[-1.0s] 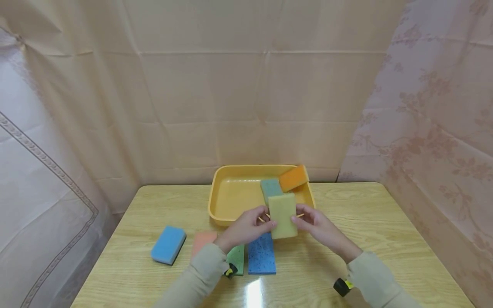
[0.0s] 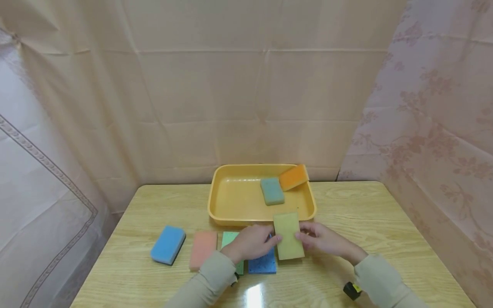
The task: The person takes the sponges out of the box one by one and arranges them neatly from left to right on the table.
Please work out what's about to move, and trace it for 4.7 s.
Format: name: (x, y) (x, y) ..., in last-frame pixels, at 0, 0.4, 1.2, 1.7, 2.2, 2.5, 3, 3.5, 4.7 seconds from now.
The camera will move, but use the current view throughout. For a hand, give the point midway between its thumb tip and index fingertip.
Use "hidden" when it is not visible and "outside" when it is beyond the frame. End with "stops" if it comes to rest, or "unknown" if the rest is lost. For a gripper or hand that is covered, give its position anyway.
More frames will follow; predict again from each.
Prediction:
yellow sponge: (289, 236) (289, 242) (289, 248) stops
left hand: (280, 239) (278, 245) (278, 249) (279, 249) (279, 247) (279, 247) (278, 247) (280, 246) (277, 250)
right hand: (294, 232) (296, 238) (296, 244) (297, 245) (293, 240) (293, 242) (292, 242) (295, 245) (299, 245)

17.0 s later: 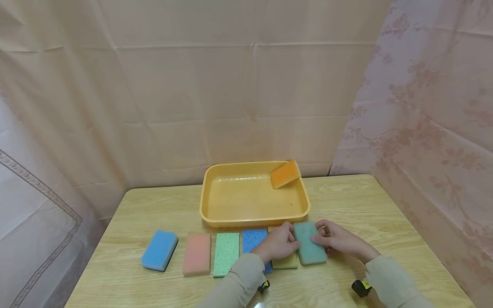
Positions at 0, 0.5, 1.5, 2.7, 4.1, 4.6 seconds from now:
left hand: (298, 237) (297, 239) (297, 240) (299, 242) (291, 185) (285, 184)
right hand: (314, 233) (312, 234) (314, 233) (317, 221) (299, 167) (296, 164)

